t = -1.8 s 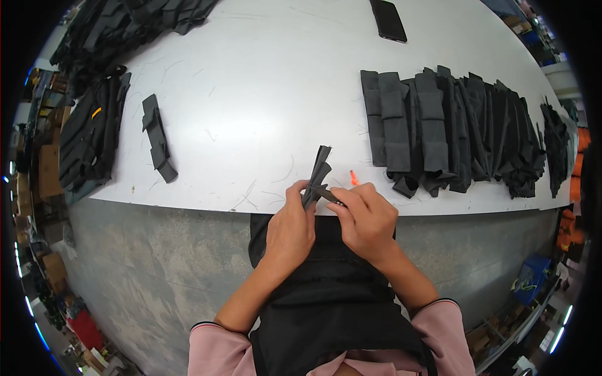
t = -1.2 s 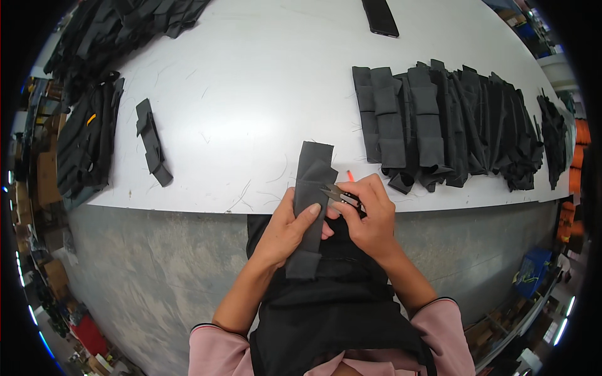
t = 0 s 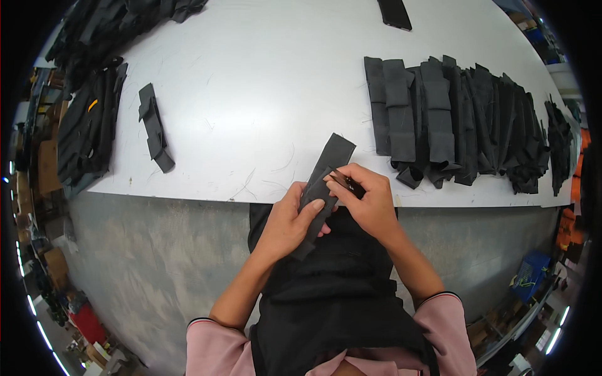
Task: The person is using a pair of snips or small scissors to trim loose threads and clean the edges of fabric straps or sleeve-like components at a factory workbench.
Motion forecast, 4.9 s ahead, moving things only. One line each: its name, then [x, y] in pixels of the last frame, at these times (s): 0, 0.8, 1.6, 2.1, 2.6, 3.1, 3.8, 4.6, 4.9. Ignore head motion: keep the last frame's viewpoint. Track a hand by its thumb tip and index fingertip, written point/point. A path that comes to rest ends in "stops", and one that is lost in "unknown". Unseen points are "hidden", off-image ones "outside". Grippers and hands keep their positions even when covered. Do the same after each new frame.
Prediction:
thread snips with orange cord: [346, 182] [345, 204] [350, 205] [344, 202] [340, 200] [335, 206] [338, 213] [349, 183] [354, 185]
dark gray looped fabric strap: [319, 195] [316, 181] [319, 191] [319, 187] [315, 190] [322, 203] [313, 190] [318, 196] [317, 195]
left hand: [322, 199]/[319, 194] [312, 185]/[314, 167] [306, 186]/[327, 175] [311, 191]/[318, 175] [316, 198]/[313, 181] [322, 212]/[327, 198] [308, 188]/[314, 178] [317, 197]/[321, 186] [317, 197]/[321, 185]
right hand: [328, 191]/[330, 178] [342, 211]/[349, 193] [340, 209]/[345, 193] [344, 204]/[347, 193] [340, 207]/[342, 193] [346, 210]/[335, 196] [344, 217]/[338, 203] [355, 191]/[355, 176] [354, 190]/[356, 176]

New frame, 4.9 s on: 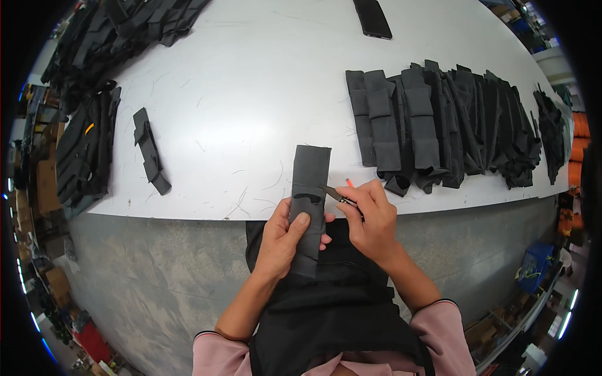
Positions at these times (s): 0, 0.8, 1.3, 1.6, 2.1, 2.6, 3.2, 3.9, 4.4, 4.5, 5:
thread snips with orange cord: [341, 198] [328, 201] [344, 199] [325, 196] [335, 183] [330, 241] [314, 236] [321, 233] [333, 220] [319, 211] [329, 244]
dark gray looped fabric strap: [308, 210] [316, 207] [315, 206] [314, 197] [290, 192] [277, 179] [269, 177] [269, 178] [275, 176] [279, 173] [288, 181]
left hand: [307, 212]/[312, 200] [317, 217]/[309, 194] [316, 215]/[309, 193] [312, 215]/[300, 187] [277, 182]/[299, 181] [265, 164]/[279, 165] [250, 165]/[266, 163] [250, 168]/[266, 165] [260, 167]/[278, 163] [269, 163]/[285, 159] [280, 160]/[285, 155]
right hand: [342, 204]/[343, 190] [335, 205]/[331, 191] [339, 203]/[341, 189] [333, 204]/[330, 191] [339, 191]/[336, 181] [331, 247]/[330, 233] [316, 245]/[319, 233] [325, 239]/[326, 227] [320, 226]/[323, 209] [303, 220]/[305, 209] [319, 255]/[321, 229]

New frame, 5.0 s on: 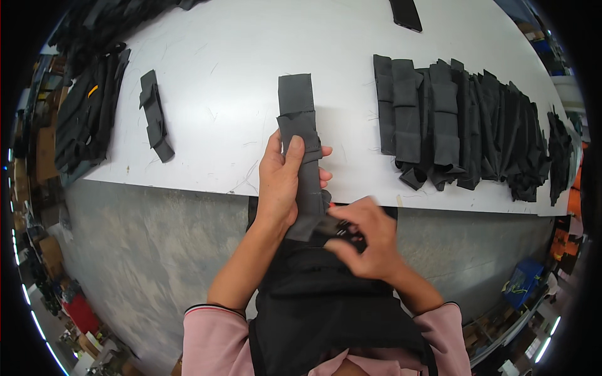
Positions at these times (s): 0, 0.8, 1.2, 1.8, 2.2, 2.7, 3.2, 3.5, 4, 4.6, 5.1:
thread snips with orange cord: [342, 229] [340, 212] [344, 204] [334, 210] [337, 212] [326, 210] [353, 202] [383, 161] [353, 163] [355, 202] [352, 204]
dark gray looped fabric strap: [303, 158] [306, 158] [308, 159] [309, 161] [308, 161] [307, 161] [331, 182] [327, 190] [317, 207] stops
left hand: [298, 134]/[301, 130] [302, 139]/[304, 133] [305, 142]/[306, 133] [307, 143]/[307, 134] [306, 143]/[306, 135] [299, 143]/[310, 139] [330, 200]/[317, 153] [327, 206]/[310, 173] [331, 218]/[315, 197] [330, 218]/[328, 194] [330, 218]/[329, 196]
right hand: [329, 241]/[335, 212] [345, 223]/[345, 205] [344, 216]/[341, 203] [341, 218]/[342, 203] [341, 222]/[344, 205] [327, 217]/[334, 207] [345, 201]/[340, 171] [361, 155]/[359, 162] [336, 166]/[334, 166] [350, 207]/[356, 194] [350, 212]/[352, 195]

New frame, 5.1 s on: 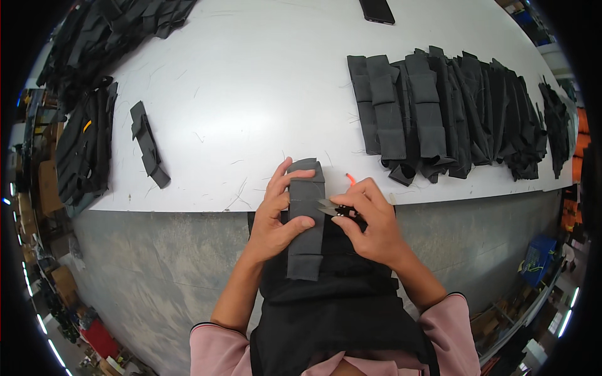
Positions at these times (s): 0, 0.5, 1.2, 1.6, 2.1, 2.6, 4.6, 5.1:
thread snips with orange cord: [339, 210] [336, 210] [336, 195] [340, 205] [316, 251] [318, 180] [326, 221] [325, 218]
dark gray looped fabric strap: [306, 214] [303, 215] [299, 227] [293, 209] [300, 201] [287, 196] [293, 215] [295, 216]
left hand: [318, 226]/[316, 204] [314, 223]/[313, 204] [287, 190]/[306, 178] [284, 167]/[295, 160] [289, 154]/[302, 157] [296, 200]/[291, 196] [288, 187]/[294, 199] [291, 189]/[284, 209]
right hand: [339, 217]/[337, 201] [333, 217]/[335, 205] [326, 201]/[328, 187] [328, 215]/[334, 192] [309, 241]/[304, 227] [300, 189]/[309, 188] [328, 226]/[329, 210] [325, 225]/[329, 210]

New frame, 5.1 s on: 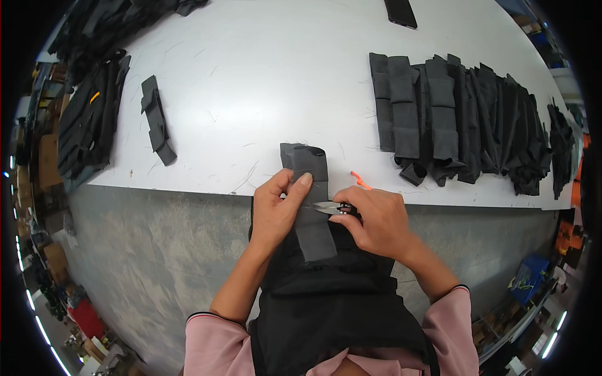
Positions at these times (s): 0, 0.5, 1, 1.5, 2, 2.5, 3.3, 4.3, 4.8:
thread snips with orange cord: [337, 208] [348, 203] [335, 210] [332, 214] [348, 212] [408, 139] [383, 148] [363, 174] [374, 137]
dark gray looped fabric strap: [310, 201] [312, 201] [313, 203] [314, 204] [312, 205] [192, 118] [162, 108] stops
dark gray looped fabric strap: [404, 106] [404, 106] [404, 106] [404, 106] [404, 106] [404, 106] [338, 87] [322, 95] [350, 136]
left hand: [305, 176]/[294, 196] [307, 171]/[296, 195] [308, 174]/[293, 198] [310, 176]/[301, 198] [305, 177]/[296, 197] [184, 127]/[193, 125] [363, 86]/[350, 84] [328, 102]/[329, 69] [331, 150]/[343, 113]
right hand: [336, 215]/[342, 200] [339, 213]/[344, 202] [344, 220]/[342, 206] [339, 223]/[337, 206] [342, 222]/[339, 206] [405, 142]/[415, 121] [361, 147]/[360, 146] [349, 171]/[335, 174] [369, 146]/[377, 126]

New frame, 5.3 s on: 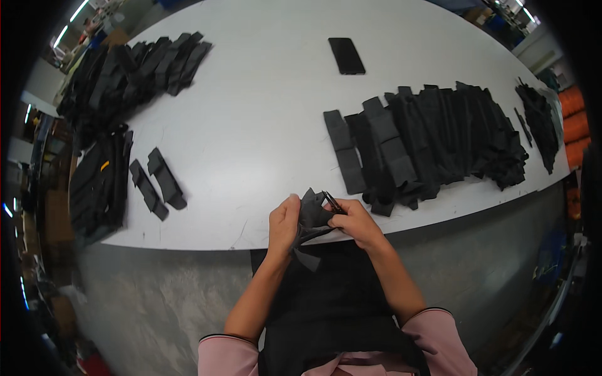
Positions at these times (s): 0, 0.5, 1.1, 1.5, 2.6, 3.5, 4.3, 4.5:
thread snips with orange cord: [334, 204] [318, 228] [313, 228] [311, 245] [306, 254] [303, 254] [329, 259] [332, 255]
dark gray looped fabric strap: [311, 224] [298, 237] [294, 243] [291, 252] [289, 262] [285, 265] [300, 237] [315, 225]
left hand: [292, 194]/[306, 210] [280, 198]/[298, 221] [280, 204]/[298, 225] [285, 208]/[299, 232] [292, 215]/[307, 238] [290, 218]/[300, 244] [297, 222]/[299, 231] [305, 235]/[303, 215]
right hand: [326, 221]/[318, 214] [320, 233]/[316, 215] [320, 235]/[316, 222] [324, 246]/[315, 236] [317, 249]/[313, 244] [314, 255]/[309, 249] [321, 268]/[312, 252] [333, 246]/[322, 237]

